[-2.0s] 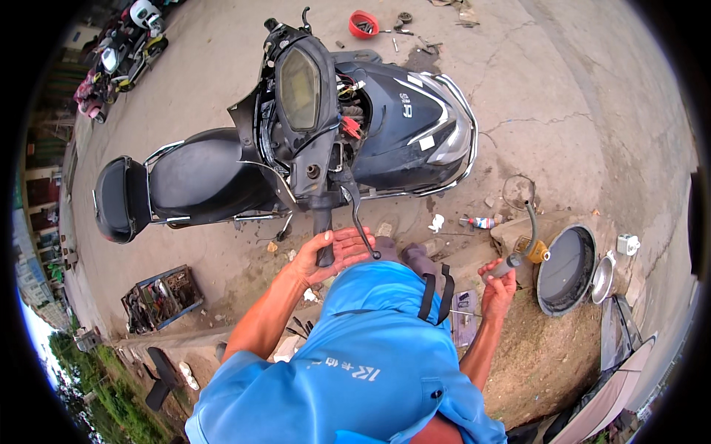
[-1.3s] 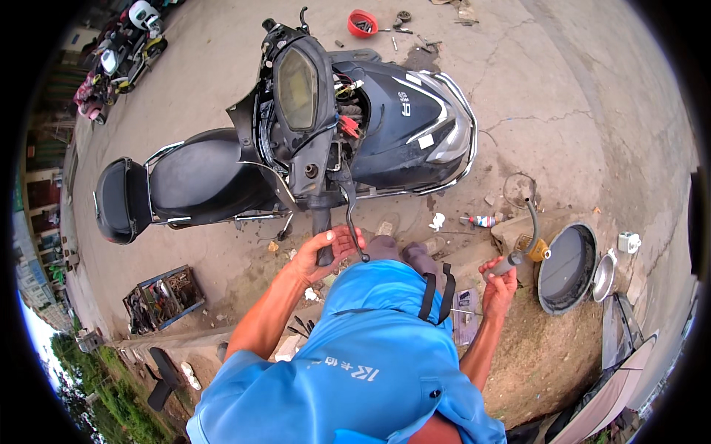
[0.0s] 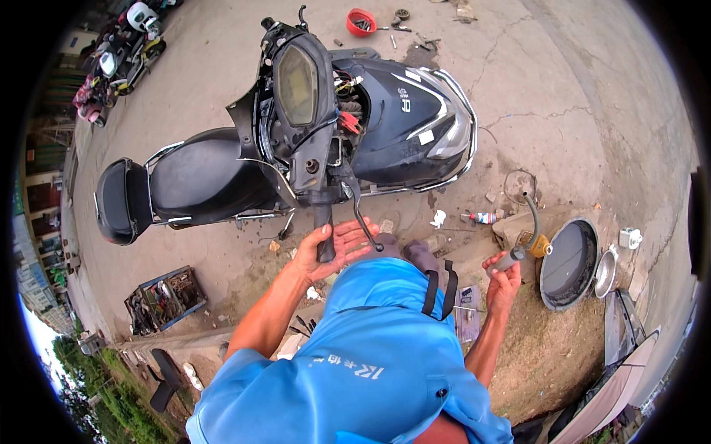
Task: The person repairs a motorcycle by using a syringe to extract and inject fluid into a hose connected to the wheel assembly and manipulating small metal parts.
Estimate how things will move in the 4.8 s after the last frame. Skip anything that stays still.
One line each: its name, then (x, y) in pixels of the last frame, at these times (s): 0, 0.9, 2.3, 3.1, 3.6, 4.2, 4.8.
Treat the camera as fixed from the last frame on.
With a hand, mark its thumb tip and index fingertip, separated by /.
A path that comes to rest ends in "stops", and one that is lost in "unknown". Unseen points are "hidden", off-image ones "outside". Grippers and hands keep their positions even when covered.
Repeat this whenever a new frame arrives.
plastic syringe with clear tube: (508, 261) (507, 261) (502, 263) (494, 270) (492, 276) (489, 269) (518, 306)
black scooter brake lever: (358, 210) (358, 209) (354, 210) (353, 219) (348, 216) (332, 215) (338, 212)
left hand: (327, 226)/(368, 222) (341, 223)/(364, 226) (331, 224)/(360, 225) (313, 219)/(343, 218) (297, 212)/(335, 213) (286, 211)/(323, 207) (325, 223)/(294, 230)
right hand: (495, 272)/(503, 254) (493, 273)/(502, 255) (488, 271)/(497, 257) (484, 278)/(489, 269) (486, 283)/(488, 275) (484, 277)/(485, 269) (509, 308)/(513, 307)

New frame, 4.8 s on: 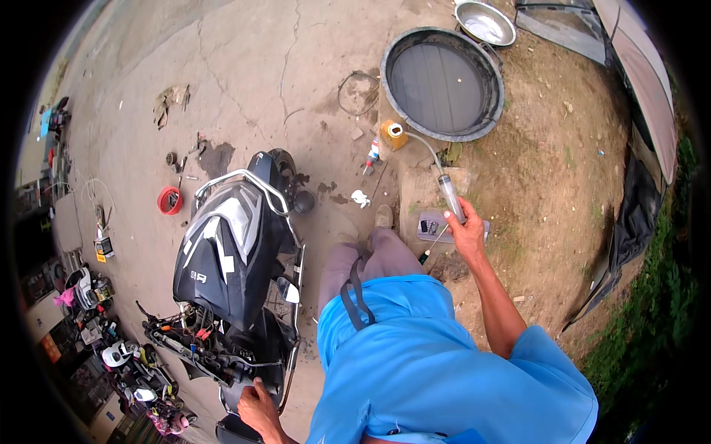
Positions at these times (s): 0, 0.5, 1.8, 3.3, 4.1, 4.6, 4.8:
plastic syringe with clear tube: (450, 195) (447, 180) (417, 157) (424, 146) (423, 150) stops
left hand: (258, 381)/(260, 395) (321, 244)/(309, 255) (406, 146)/(422, 157) (412, 140)/(425, 144) stops
right hand: (443, 213)/(450, 199) (447, 197)/(455, 184) (414, 166)/(422, 150) (421, 149)/(430, 141) (416, 153)/(423, 142) (421, 157)/(425, 145) (423, 156)/(429, 139)

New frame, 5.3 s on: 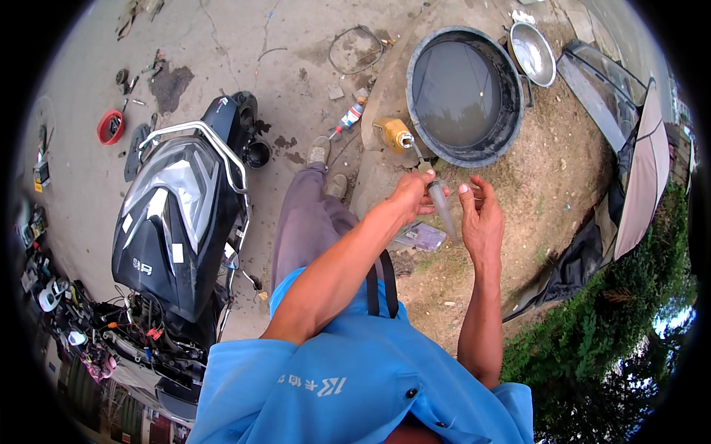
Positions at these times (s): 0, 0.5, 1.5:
plastic syringe with clear tube: (440, 202) (436, 218) (326, 166)
left hand: (432, 170)/(435, 180) (440, 195)/(435, 199) (314, 194)/(309, 182)
right hand: (464, 185)/(473, 179) (431, 158)/(437, 152) (332, 169)/(326, 163)

